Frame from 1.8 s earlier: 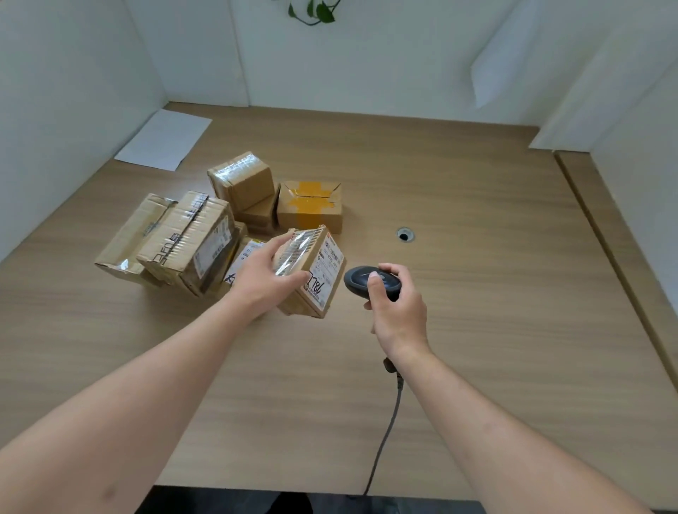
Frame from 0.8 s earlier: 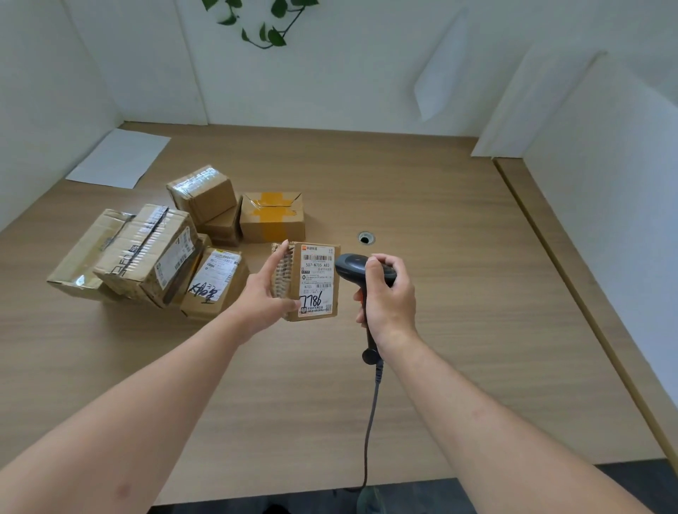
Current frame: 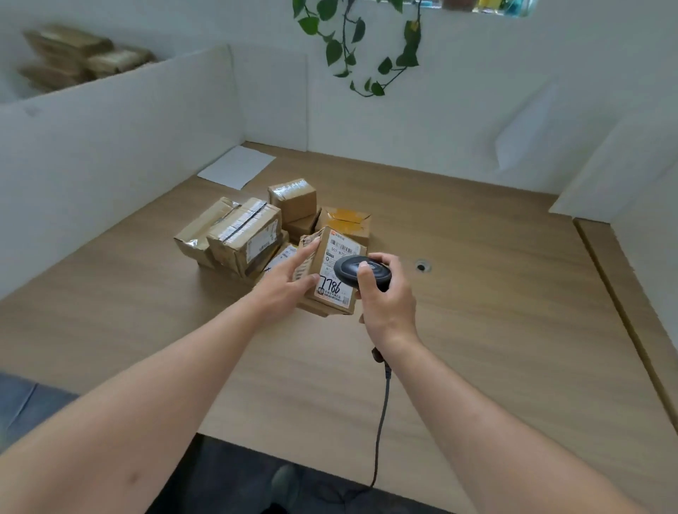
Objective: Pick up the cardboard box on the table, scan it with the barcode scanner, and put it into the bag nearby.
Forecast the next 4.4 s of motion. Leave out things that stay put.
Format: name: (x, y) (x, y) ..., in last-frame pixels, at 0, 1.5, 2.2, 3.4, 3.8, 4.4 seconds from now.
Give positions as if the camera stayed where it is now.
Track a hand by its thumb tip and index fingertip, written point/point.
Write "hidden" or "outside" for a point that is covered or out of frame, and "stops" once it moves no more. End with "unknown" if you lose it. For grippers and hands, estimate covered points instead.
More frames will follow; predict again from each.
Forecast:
black corded barcode scanner: (362, 273) outside outside outside (289, 383) (316, 245)
small cardboard box marked 7786: (331, 270) outside outside hidden hidden hidden
left hand: (318, 274)/(321, 237) outside outside (61, 503)/(66, 435) (251, 370)/(242, 340) (289, 274)/(286, 259)
right hand: (361, 262)/(366, 256) outside outside outside/(62, 478) (278, 379)/(288, 350) (313, 233)/(320, 234)

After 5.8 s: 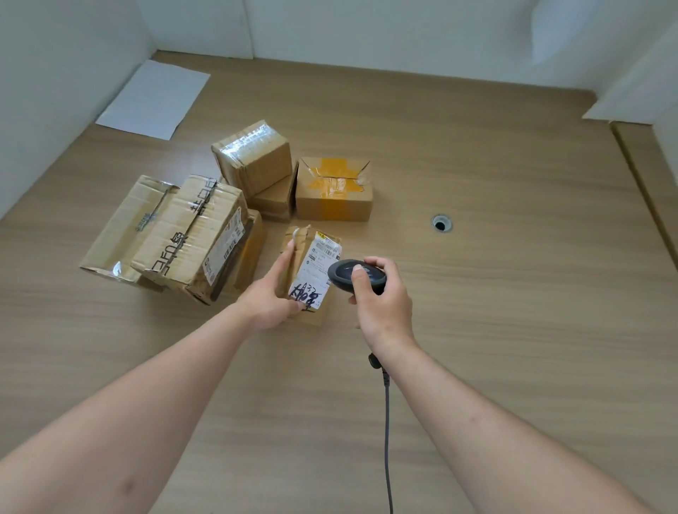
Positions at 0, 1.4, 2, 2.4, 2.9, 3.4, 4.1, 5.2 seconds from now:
black corded barcode scanner: (356, 277) outside hidden hidden outside outside outside hidden
narrow cardboard box with black handwriting on its label: (309, 270) (309, 437) outside outside outside outside outside hidden
left hand: (304, 305)/(294, 237) outside/(274, 512) outside unknown
right hand: (355, 266)/(358, 260) outside unknown

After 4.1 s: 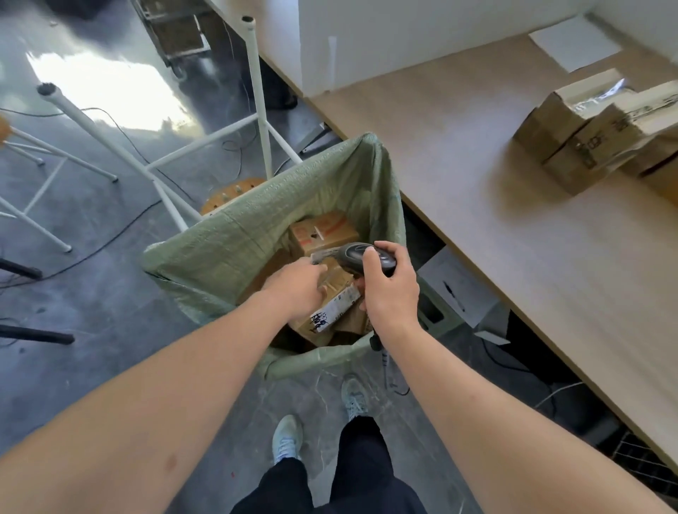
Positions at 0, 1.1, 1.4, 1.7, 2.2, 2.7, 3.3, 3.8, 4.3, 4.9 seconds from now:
black corded barcode scanner: (367, 259) outside outside outside outside outside outside outside outside outside
large cardboard box with black printed lettering: (623, 127) (623, 127) (623, 127) (623, 127) (627, 129) (622, 134) outside outside outside (598, 205)
left hand: (325, 286)/(325, 265) outside outside outside outside (676, 128)/outside outside outside outside (662, 236)/(668, 179)
right hand: (369, 249)/(372, 244) outside outside outside outside outside outside outside outside outside

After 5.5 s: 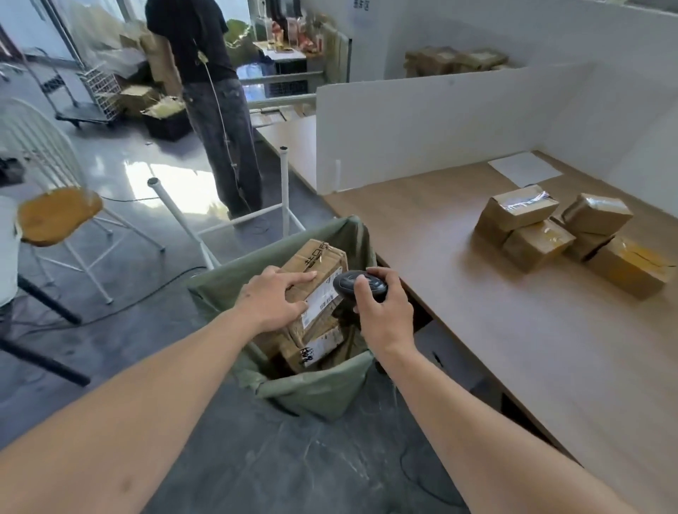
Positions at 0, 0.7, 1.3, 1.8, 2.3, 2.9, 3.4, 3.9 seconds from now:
black corded barcode scanner: (359, 285) (331, 272) (348, 261) (357, 256) (430, 253) (670, 299) (661, 271) (612, 254)
large cardboard box with black printed lettering: (312, 284) (298, 275) (317, 264) (325, 257) hidden hidden hidden hidden
cardboard box with orange tape and white label: (538, 244) (538, 244) (538, 244) (538, 244) (538, 244) (538, 244) (538, 244) (554, 233)
left hand: (310, 304)/(317, 274) (293, 295)/(304, 269) (312, 273)/(326, 254) (328, 265)/(336, 244) (395, 258)/(401, 240) (597, 288)/(602, 261) (588, 263)/(582, 250) (561, 247)/(558, 231)
right hand: (359, 276)/(363, 271) (331, 265)/(336, 263) (348, 255)/(352, 252) (358, 248)/(366, 248) (429, 239)/(442, 241) outside (672, 259)/(663, 265) (617, 245)/(615, 251)

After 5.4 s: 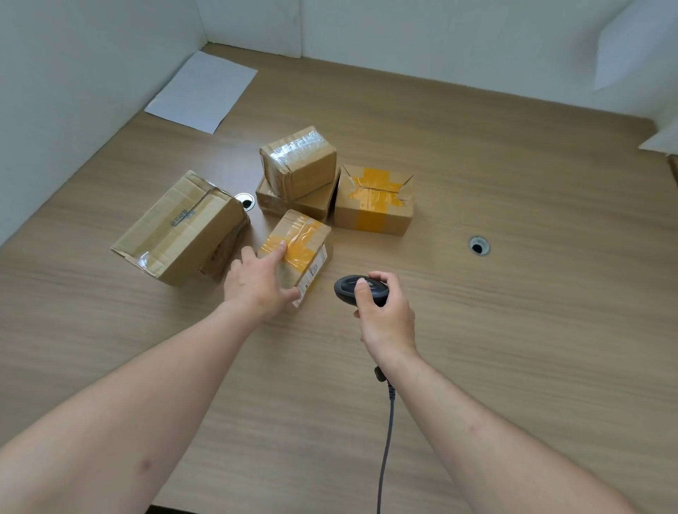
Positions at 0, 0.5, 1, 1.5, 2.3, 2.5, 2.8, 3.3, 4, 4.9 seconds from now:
black corded barcode scanner: (361, 290) (397, 266) (469, 322) (629, 483) outside outside outside outside outside outside
cardboard box with orange tape and white label: (293, 254) (332, 246) (356, 224) (405, 274) (404, 352) (360, 383) (278, 468) outside outside outside
left hand: (302, 288)/(282, 239) (322, 283)/(309, 213) (367, 300)/(318, 200) (429, 396)/(399, 296) outside/(393, 434) outside/(297, 473) outside outside outside outside
right hand: (359, 278)/(363, 276) (403, 253)/(403, 250) (488, 306)/(477, 305) (659, 462)/(640, 461) outside outside outside outside outside outside

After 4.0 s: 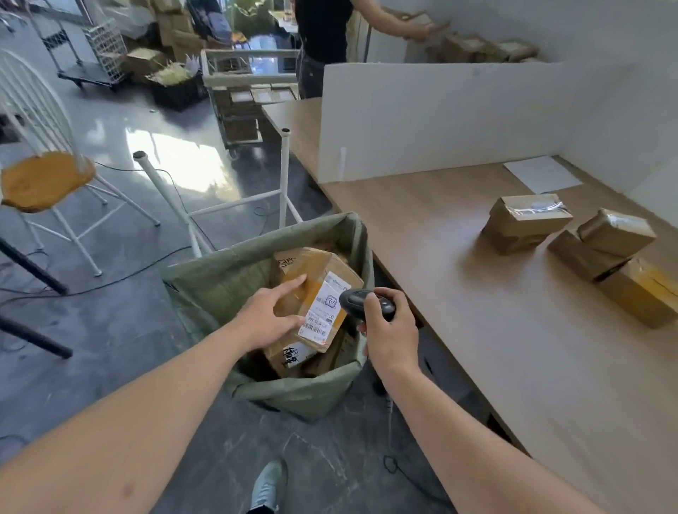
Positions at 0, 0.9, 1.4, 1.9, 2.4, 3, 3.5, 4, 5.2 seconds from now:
black corded barcode scanner: (367, 304) (381, 314) (392, 321) (403, 304) (562, 293) outside (642, 200) (608, 211) outside
cardboard box with orange tape and white label: (318, 298) (341, 320) (347, 328) (345, 333) (345, 333) hidden hidden hidden hidden
long cardboard box with clear tape: (531, 214) (531, 214) (531, 214) (531, 214) (531, 214) (531, 214) (537, 211) (518, 224) outside
left hand: (308, 318)/(306, 273) (331, 315)/(325, 297) (332, 320)/(333, 295) (357, 302)/(364, 279) (482, 285)/(482, 262) (604, 252)/(596, 236) (576, 216)/(574, 201) (544, 224)/(555, 204) outside
right hand: (370, 294)/(374, 289) (386, 307)/(390, 303) (396, 315)/(400, 313) (408, 294)/(413, 296) (572, 282)/(566, 280) outside (654, 189)/(646, 197) (615, 202)/(612, 208) outside

